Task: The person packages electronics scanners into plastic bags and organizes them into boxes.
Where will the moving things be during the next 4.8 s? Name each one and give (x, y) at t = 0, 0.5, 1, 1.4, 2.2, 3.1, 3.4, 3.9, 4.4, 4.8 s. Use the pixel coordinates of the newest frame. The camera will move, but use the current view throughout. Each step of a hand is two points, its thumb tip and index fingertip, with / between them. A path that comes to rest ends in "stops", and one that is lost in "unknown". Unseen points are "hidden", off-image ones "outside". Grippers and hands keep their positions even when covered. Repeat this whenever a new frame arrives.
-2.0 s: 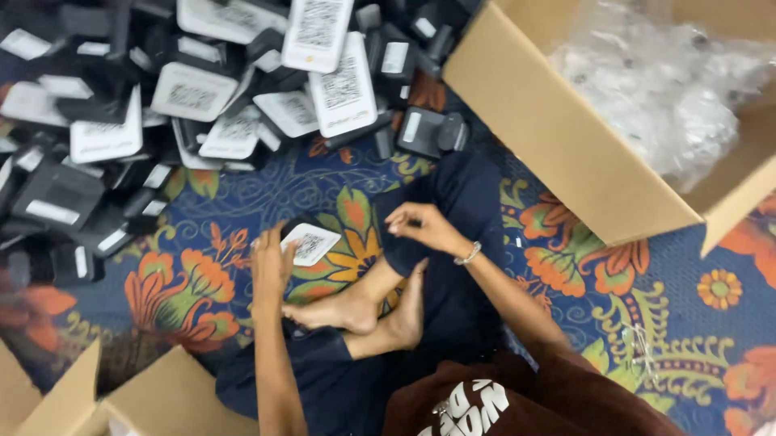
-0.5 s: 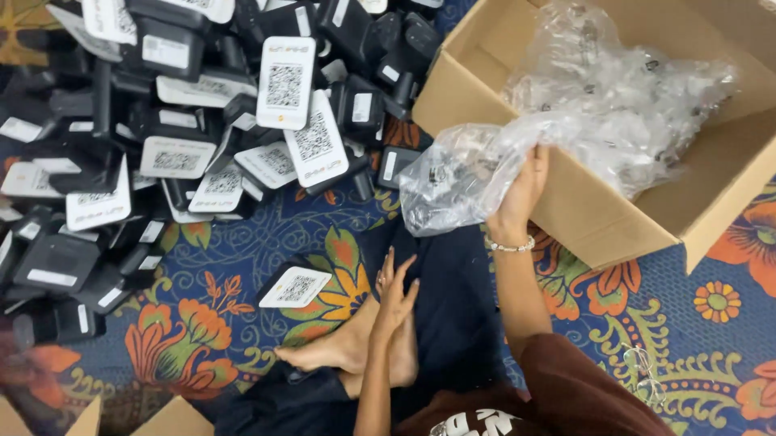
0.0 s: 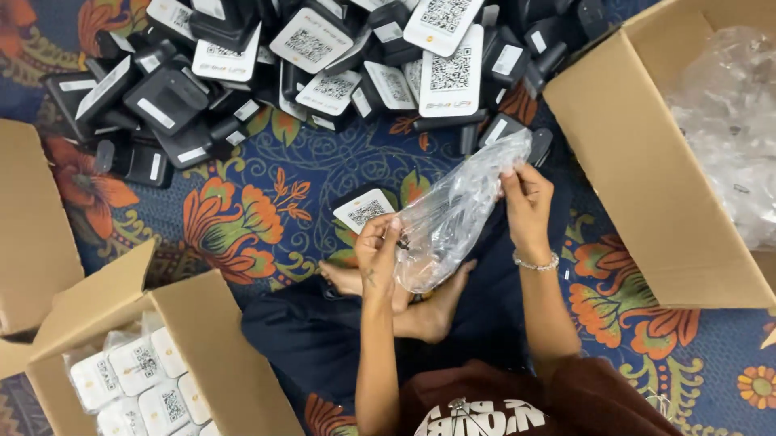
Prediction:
clear plastic bag: (453, 214) (428, 239) (410, 254) (399, 266) (366, 279) (271, 310) (302, 296) (272, 285) (279, 278) (295, 276)
left hand: (397, 224)/(396, 216) (404, 244)/(398, 227) (372, 238)/(363, 227) (333, 242)/(334, 241) (317, 231)/(320, 228) (345, 240)/(326, 219) (348, 236)/(349, 232) (176, 234)/(175, 237) (188, 235)/(203, 264) (208, 242)/(217, 262)
right hand: (504, 170)/(496, 171) (455, 202)/(450, 201) (434, 223)/(431, 221) (427, 233)/(426, 229) (395, 248)/(396, 228) (380, 214)/(382, 207) (371, 213)/(372, 197) (373, 234)/(361, 218) (345, 309)/(331, 280) (387, 263)/(374, 267)

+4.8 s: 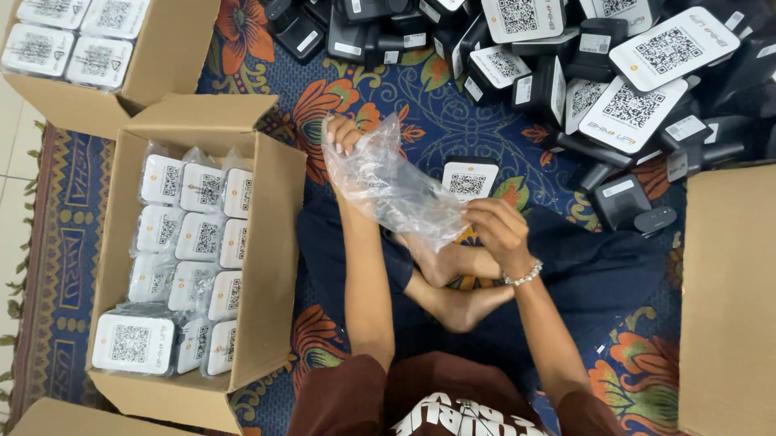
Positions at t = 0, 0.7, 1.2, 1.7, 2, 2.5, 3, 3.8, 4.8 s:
clear plastic bag: (390, 185) (428, 204) (432, 198) (427, 197) (427, 196) (482, 193) (502, 211) (435, 220) (428, 234)
left hand: (331, 118)/(329, 138) (343, 155)/(347, 146) (381, 138)/(371, 124) (406, 141)/(391, 126) (424, 126)/(408, 105) (409, 138)/(402, 112) (423, 197)/(416, 183) (373, 219)/(360, 205) (358, 255)/(363, 262)
right hand: (476, 217)/(469, 211) (528, 202)/(535, 197) (432, 296)/(419, 277) (411, 279)/(424, 242) (411, 265)/(427, 233) (550, 196)/(557, 189) (587, 201)/(592, 195) (483, 263)/(494, 265) (488, 200)/(485, 202)

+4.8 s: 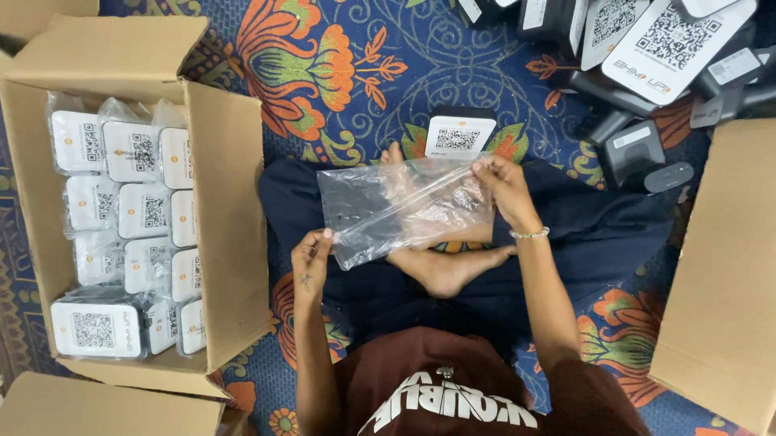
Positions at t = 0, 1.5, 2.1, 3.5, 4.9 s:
black scanner with white QR code face: (458, 136) (458, 136) (478, 119) (470, 167) (474, 136)
clear plastic bag: (406, 208) (375, 210) (312, 172) (348, 196) (415, 78)
left hand: (328, 233)/(334, 240) (429, 121)/(427, 119) (405, 133)/(416, 134) (443, 172)/(451, 169) (477, 186)/(484, 163)
right hand: (474, 169)/(470, 171) (459, 123)/(469, 117) (492, 99)/(508, 94) (495, 136)/(479, 135) (490, 180)/(487, 159)

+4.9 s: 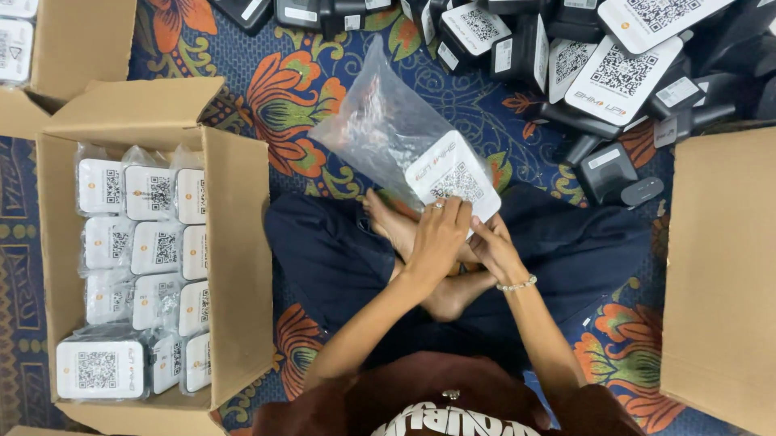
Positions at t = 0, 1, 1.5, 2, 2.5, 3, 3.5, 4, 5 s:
black scanner with white QR code face: (452, 180) (437, 174) (439, 159) (436, 161) (442, 150) (441, 162) (437, 172) (430, 156) (401, 184)
clear plastic bag: (398, 133) (432, 182) (439, 167) (435, 171) (442, 151) (441, 162) (437, 172) (430, 156) (401, 184)
left hand: (459, 225)/(463, 204) (495, 256)/(490, 245) (449, 236)/(455, 219) (418, 193)/(410, 170) (400, 174)/(393, 165) (412, 176)/(403, 177) (415, 183)/(430, 137) (422, 199)/(419, 157) (405, 169)/(392, 134)
right hand: (475, 219)/(471, 200) (449, 224)/(437, 207) (462, 214)/(474, 175) (491, 208)/(472, 185) (486, 167)/(482, 151) (472, 160)/(490, 150) (462, 172)/(451, 163) (443, 175)/(465, 129) (402, 184)/(401, 141)

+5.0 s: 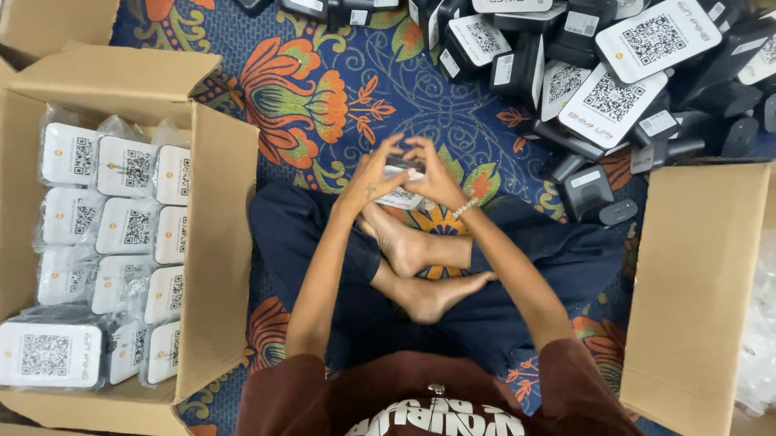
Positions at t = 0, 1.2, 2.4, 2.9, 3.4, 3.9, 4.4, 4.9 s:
black scanner with white QR code face: (401, 184) (238, 261) (143, 376) (145, 379) (149, 378) (159, 378) (161, 378) (168, 379)
clear plastic bag: (401, 184) (238, 257) (143, 376) (145, 379) (149, 378) (159, 378) (161, 378) (168, 379)
left hand: (408, 169)/(398, 133) (192, 259)/(194, 242) (160, 372)/(135, 382) (161, 376)/(135, 385) (160, 377)/(133, 386) (113, 389)/(80, 397) (147, 372)/(75, 377) (144, 348)/(116, 344)
right hand: (401, 184)/(407, 141) (250, 249)/(253, 213) (157, 356)/(134, 341) (151, 360)/(133, 347) (148, 356)/(145, 342) (148, 357)/(155, 343) (147, 355)/(154, 341) (156, 356)/(163, 341)

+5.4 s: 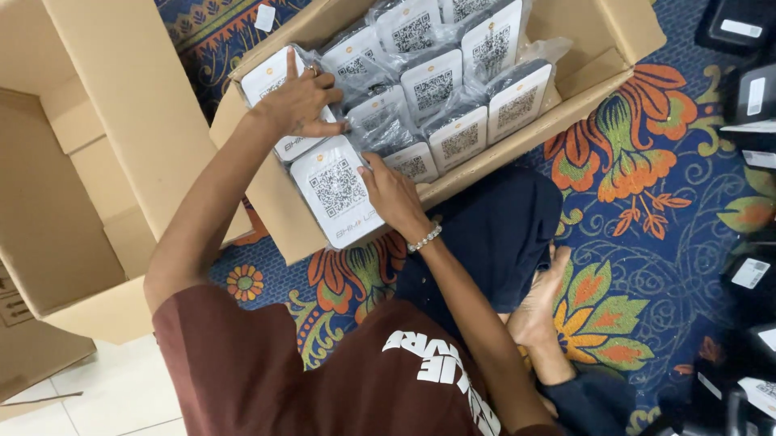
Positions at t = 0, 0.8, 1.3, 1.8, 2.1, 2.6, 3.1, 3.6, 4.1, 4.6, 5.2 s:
black scanner with white QR code face: (338, 191) (340, 185) (342, 183) (343, 184) (343, 184) (345, 157) (339, 154) (339, 160) (343, 156) (349, 177) (345, 173)
clear plastic bag: (338, 191) (340, 185) (342, 183) (343, 184) (343, 184) (345, 157) (339, 154) (339, 160) (343, 156) (349, 177) (347, 171)
left hand: (344, 128)/(332, 99) (342, 114)/(327, 90) (344, 106)/(323, 89) (341, 99)/(323, 85) (351, 111)/(336, 87) (352, 211)/(355, 168) (352, 204)/(350, 164) (347, 197)/(328, 137) (339, 192)/(300, 107) (334, 197)/(309, 109) (562, 207)/(598, 195)
right hand: (361, 167)/(366, 153) (362, 165)/(362, 151) (364, 166)/(368, 150) (364, 165)/(366, 148) (363, 163)/(365, 149) (364, 139)/(368, 127) (361, 140)/(364, 128) (350, 138)/(364, 132) (352, 135)/(366, 130) (359, 170)/(374, 143) (544, 303)/(578, 310)

